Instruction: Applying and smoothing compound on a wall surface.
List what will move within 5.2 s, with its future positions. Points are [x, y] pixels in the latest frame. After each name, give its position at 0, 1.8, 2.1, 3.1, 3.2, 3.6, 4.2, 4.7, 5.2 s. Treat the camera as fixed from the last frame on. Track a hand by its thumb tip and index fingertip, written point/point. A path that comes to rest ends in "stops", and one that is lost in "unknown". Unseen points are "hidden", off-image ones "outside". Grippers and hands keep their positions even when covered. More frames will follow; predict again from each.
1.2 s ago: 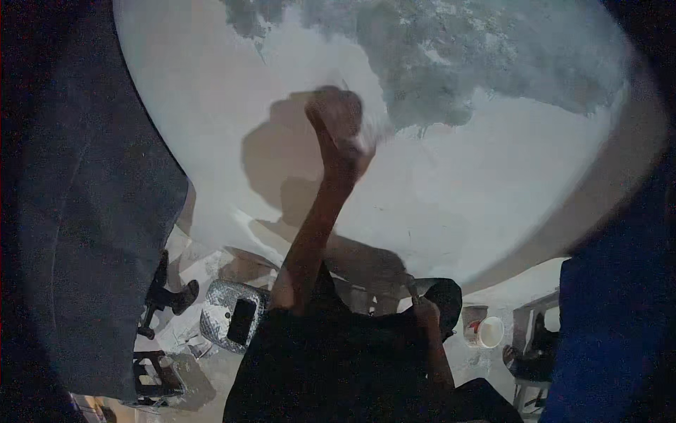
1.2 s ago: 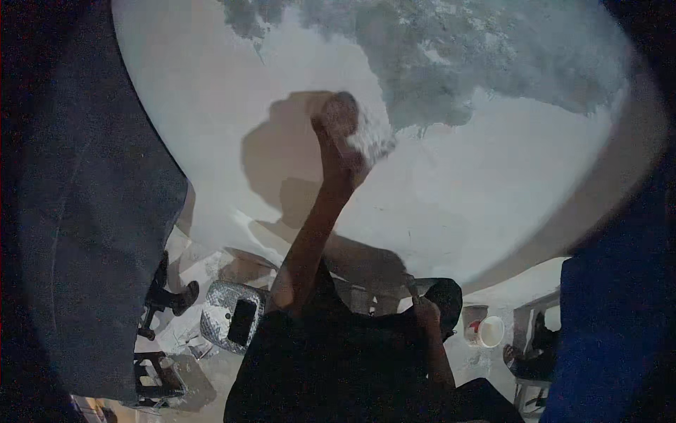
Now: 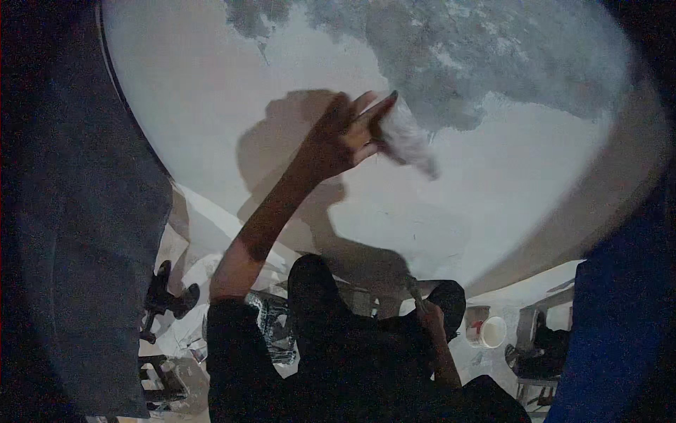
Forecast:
metal putty knife: [415, 291] [445, 151] [454, 143] [459, 148] [428, 173] [465, 146] [422, 163] [436, 164] [447, 155]
translucent plastic sheet: [405, 137] [347, 300] [347, 297] [352, 296] [355, 297] [357, 295] [343, 300] [357, 294] [359, 292]
left hand: [368, 137]/[374, 109] [334, 295]/[330, 287] [332, 298]/[329, 295] [335, 298]/[332, 292] [340, 296]/[335, 290] [340, 296]/[336, 286] stops
right hand: [419, 305]/[424, 310] [445, 188]/[449, 178] [452, 186]/[457, 179] [453, 189]/[458, 187] [451, 196]/[457, 193] [460, 186]/[465, 180] [448, 189]/[454, 182] [451, 191]/[456, 184] [457, 187]/[461, 171]

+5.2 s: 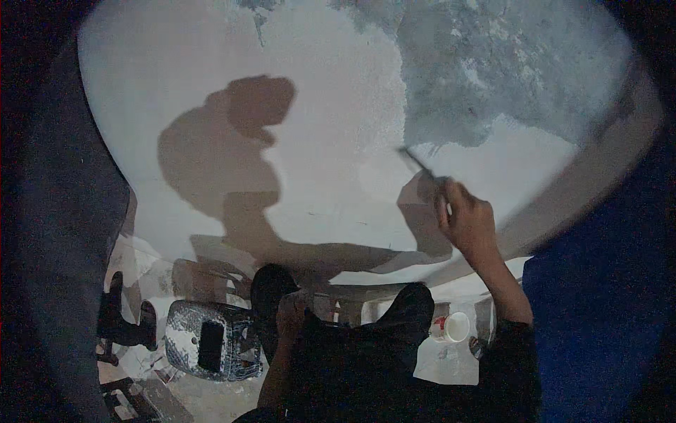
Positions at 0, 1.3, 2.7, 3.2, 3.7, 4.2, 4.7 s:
metal putty knife: [421, 166] [416, 163] [407, 150] [426, 148] [409, 160] [423, 168] [419, 160]
translucent plastic sheet: [317, 305] [310, 306] [294, 318] [302, 315] [305, 311] [313, 305] [302, 313]
left hand: [295, 307]/[289, 299] [296, 312]/[293, 304] [284, 348]/[279, 340] [284, 322]/[282, 310] [291, 312]/[284, 301] [298, 306]/[294, 295] [292, 311]/[285, 303]
right hand: [432, 199]/[437, 182] [440, 180]/[452, 180] [434, 187]/[435, 171] [448, 182]/[452, 170] [452, 182]/[452, 169] [462, 192]/[460, 179] [453, 184]/[453, 169]

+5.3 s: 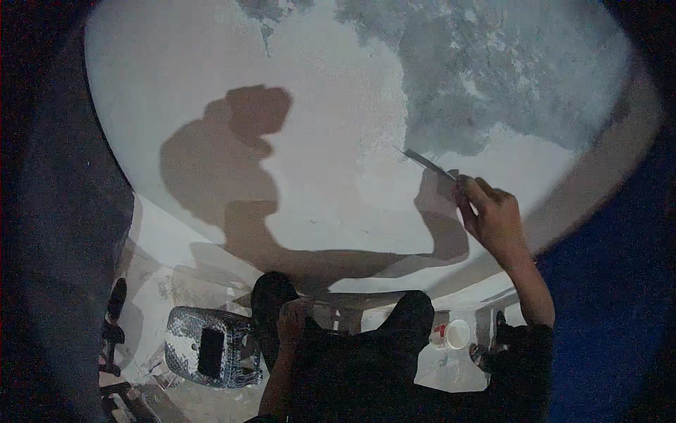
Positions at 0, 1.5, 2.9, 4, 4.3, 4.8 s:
metal putty knife: [432, 167] [439, 169] [450, 174] [461, 174] [471, 164] [454, 176]
translucent plastic sheet: [317, 312] [323, 308] [336, 303] stops
left hand: [319, 308]/[315, 299] [320, 303]/[316, 296] [325, 300]/[322, 293] stops
right hand: [483, 198]/[482, 186] [488, 201]/[488, 188] [487, 202]/[486, 188] [486, 202]/[487, 193] [489, 202]/[490, 189] [476, 212]/[480, 195]

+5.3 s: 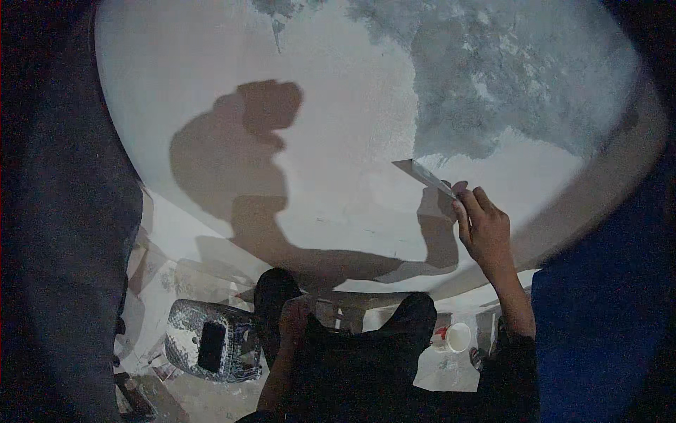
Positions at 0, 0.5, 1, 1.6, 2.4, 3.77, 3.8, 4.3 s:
metal putty knife: [433, 181] [432, 178] [428, 174] [424, 169] [442, 167] [407, 309] stops
translucent plastic sheet: [320, 310] [319, 311] [315, 313] [312, 316] [318, 310] [333, 101] [341, 106] [362, 107]
left hand: [303, 311]/[300, 302] [304, 315]/[303, 303] [303, 314]/[298, 305] [307, 312]/[303, 305] [303, 314]/[298, 304] [355, 147]/[340, 117] [359, 151]/[346, 118] [421, 158]/[399, 89]
right hand: [454, 207]/[457, 195] [460, 198]/[460, 187] [460, 194]/[463, 186] [462, 193]/[467, 192] [461, 197]/[464, 187] [406, 321]/[401, 323] stops

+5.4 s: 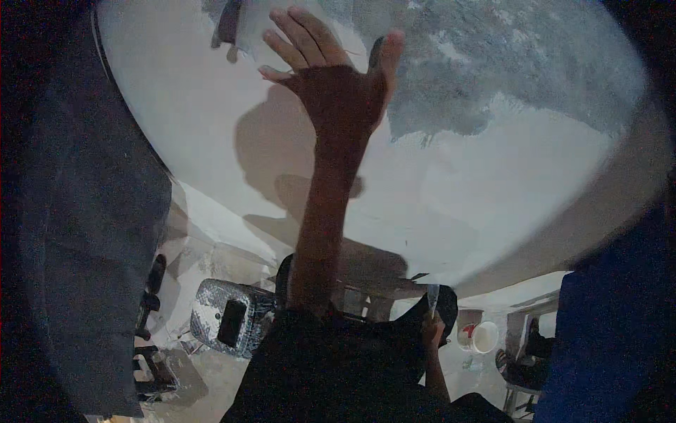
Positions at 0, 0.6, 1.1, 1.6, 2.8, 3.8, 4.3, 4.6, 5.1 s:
metal putty knife: [433, 300] [434, 301] [432, 300] [435, 299] [434, 225] [448, 154] [441, 167] [451, 161] [441, 146]
translucent plastic sheet: [280, 32] [322, 105] [312, 111] [275, 24] [327, 241] [325, 292] [331, 288] [334, 288] [324, 294]
left hand: [397, 57]/[307, 28] [427, 138]/[357, 89] [407, 147]/[343, 112] [415, 52]/[325, 8] [318, 264]/[317, 250] [312, 282]/[310, 272] [319, 282]/[313, 274] stops
right hand: [431, 313]/[430, 316] [427, 314]/[431, 314] [429, 311]/[428, 313] [431, 312]/[431, 317] [429, 248]/[432, 245] [454, 189]/[462, 196] [463, 190]/[469, 192] [466, 187]/[474, 193] [462, 183]/[469, 185]

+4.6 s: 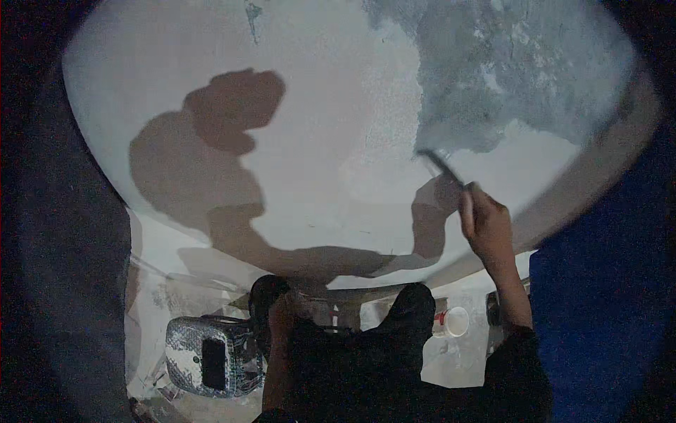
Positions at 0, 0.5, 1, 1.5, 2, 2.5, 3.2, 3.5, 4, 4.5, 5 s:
metal putty knife: [445, 169] [436, 155] [434, 161] [418, 169] [403, 165] [391, 162] [380, 180] [405, 182] [407, 183] [379, 198] [378, 186]
translucent plastic sheet: [306, 304] [297, 312] [294, 311] [292, 310] [296, 308] [299, 305] [297, 306] [300, 307] [300, 306] [291, 304] [291, 305]
right hand: [463, 193]/[468, 197] [460, 191]/[463, 191] [459, 193]/[461, 183] [454, 195]/[456, 181] [438, 191]/[438, 194] [421, 191]/[419, 193] [409, 209]/[409, 209] [409, 215]/[409, 214] [399, 213]/[397, 216] [395, 230]/[393, 229] [379, 218]/[383, 210]

